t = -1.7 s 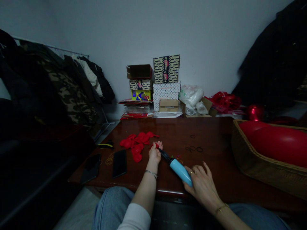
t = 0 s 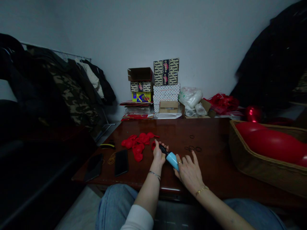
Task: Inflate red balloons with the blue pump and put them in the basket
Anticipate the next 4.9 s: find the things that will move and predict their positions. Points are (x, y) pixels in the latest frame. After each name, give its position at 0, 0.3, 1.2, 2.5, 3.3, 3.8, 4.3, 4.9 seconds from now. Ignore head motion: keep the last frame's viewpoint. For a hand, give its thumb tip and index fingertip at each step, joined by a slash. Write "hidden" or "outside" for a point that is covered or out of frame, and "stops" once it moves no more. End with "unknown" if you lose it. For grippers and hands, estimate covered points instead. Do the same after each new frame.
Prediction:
blue hand pump: (172, 159) (175, 164) (173, 155) (172, 159) (178, 168) (172, 162) (183, 173) (175, 161)
red balloon: (153, 148) (151, 138) (153, 133) (154, 136) (149, 138) (151, 138) (146, 136) (154, 137)
right hand: (176, 167)/(177, 155) (182, 172)/(180, 159) (177, 163)/(178, 154) (177, 169)/(180, 159) (184, 182)/(186, 166) (177, 175)/(179, 160) (190, 188)/(191, 172) (179, 172)/(182, 161)

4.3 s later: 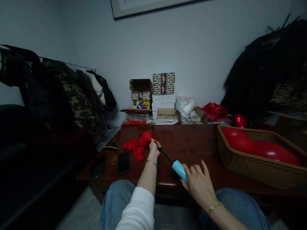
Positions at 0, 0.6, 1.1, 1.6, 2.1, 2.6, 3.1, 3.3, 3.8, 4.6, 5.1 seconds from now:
blue hand pump: (178, 167) (172, 158) (176, 165) (179, 168) (170, 159) (181, 170) (171, 157) (171, 159) (181, 169) (173, 161) (180, 168)
red balloon: (147, 137) (154, 139) (152, 139) (151, 139) (152, 139) (149, 135) (155, 136) (153, 136) (149, 137) (151, 140) (148, 139)
left hand: (152, 137)/(155, 141) (159, 140)/(162, 144) (157, 140)/(160, 144) (156, 141)/(159, 144) (158, 140)/(161, 144) (154, 137)/(157, 141) (159, 138)/(162, 143) (158, 139)/(161, 143) (154, 138)/(157, 142) (156, 141)/(159, 145) (152, 139)/(156, 143)
right hand: (183, 177)/(184, 164) (175, 166)/(177, 156) (180, 174)/(182, 163) (183, 176)/(185, 165) (174, 167)/(177, 157) (185, 179)/(187, 167) (174, 164)/(177, 157) (174, 166)/(176, 157) (186, 179)/(187, 167) (177, 169)/(178, 158) (185, 177)/(186, 165)

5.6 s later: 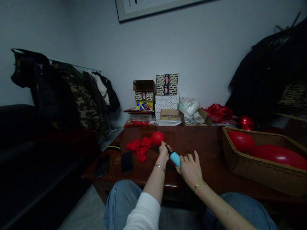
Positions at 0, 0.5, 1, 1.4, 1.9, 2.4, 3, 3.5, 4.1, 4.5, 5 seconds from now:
blue hand pump: (175, 158) (182, 169) (181, 168) (175, 161) (184, 172) (177, 161) (183, 167) (179, 165) (176, 164) (182, 172) (173, 159)
red balloon: (158, 138) (154, 139) (155, 140) (155, 139) (151, 138) (158, 139) (152, 137) (154, 138) (153, 137) (151, 138) (156, 138)
left hand: (162, 140)/(166, 145) (159, 141)/(161, 144) (160, 142)/(163, 145) (162, 141)/(165, 146) (157, 140)/(159, 143) (162, 142)/(165, 145) (158, 138)/(161, 142) (160, 140)/(163, 144) (159, 140)/(161, 143) (156, 140)/(159, 143) (162, 142)/(164, 145)
right hand: (178, 164)/(181, 159) (186, 177)/(188, 166) (184, 176)/(187, 166) (177, 167)/(180, 160) (189, 180)/(190, 170) (179, 168)/(183, 162) (187, 175)/(188, 165) (182, 171)/(185, 164) (180, 172)/(183, 163) (187, 181)/(189, 171) (175, 166)/(179, 160)

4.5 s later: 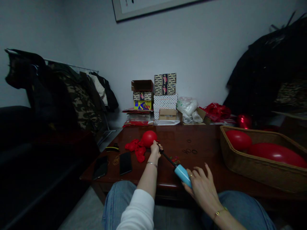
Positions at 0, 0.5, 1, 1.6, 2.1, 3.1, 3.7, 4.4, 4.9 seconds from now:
blue hand pump: (181, 172) (171, 159) (178, 171) (175, 165) (174, 167) (173, 162) (183, 176) (174, 162) (182, 174)
left hand: (155, 140)/(157, 143) (161, 142)/(163, 145) (155, 141)/(157, 144) (159, 143)/(161, 146) (155, 142)/(158, 146) (161, 142)/(163, 146) (154, 141)/(156, 144) (161, 142)/(164, 146) (157, 141)/(160, 145)
right hand: (185, 180)/(187, 170) (174, 166)/(178, 159) (182, 178)/(184, 169) (178, 172)/(181, 164) (177, 175)/(180, 167) (175, 168)/(178, 162) (188, 185)/(189, 175) (176, 170)/(180, 163) (186, 182)/(187, 172)

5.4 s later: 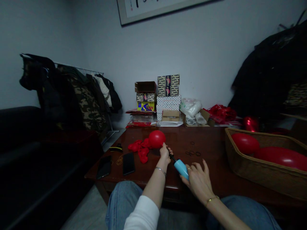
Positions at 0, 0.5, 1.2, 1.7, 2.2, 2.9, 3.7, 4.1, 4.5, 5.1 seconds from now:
blue hand pump: (180, 167) (180, 167) (183, 170) (177, 164) (188, 176) (178, 162) (186, 172) (178, 162) (185, 174) (181, 166)
right hand: (183, 173)/(186, 167) (184, 175)/(187, 167) (187, 177)/(189, 169) (180, 171)/(184, 164) (192, 185)/(194, 175) (180, 168)/(184, 163) (190, 180)/(192, 172) (180, 167)/(183, 163) (191, 183)/(192, 173) (184, 172)/(187, 167)

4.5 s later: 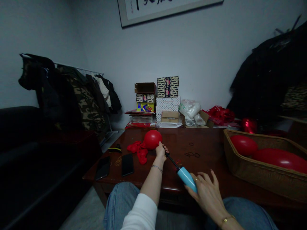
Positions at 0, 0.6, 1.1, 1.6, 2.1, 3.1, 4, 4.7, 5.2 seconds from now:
blue hand pump: (184, 175) (180, 167) (181, 171) (186, 176) (177, 166) (179, 164) (187, 180) (179, 170) (187, 179)
right hand: (189, 184)/(190, 175) (183, 174)/(186, 168) (185, 179)/(187, 171) (190, 184)/(191, 176) (180, 174)/(183, 167) (181, 171)/(184, 167) (191, 189)/(192, 180) (182, 177)/(185, 171) (191, 187)/(192, 179)

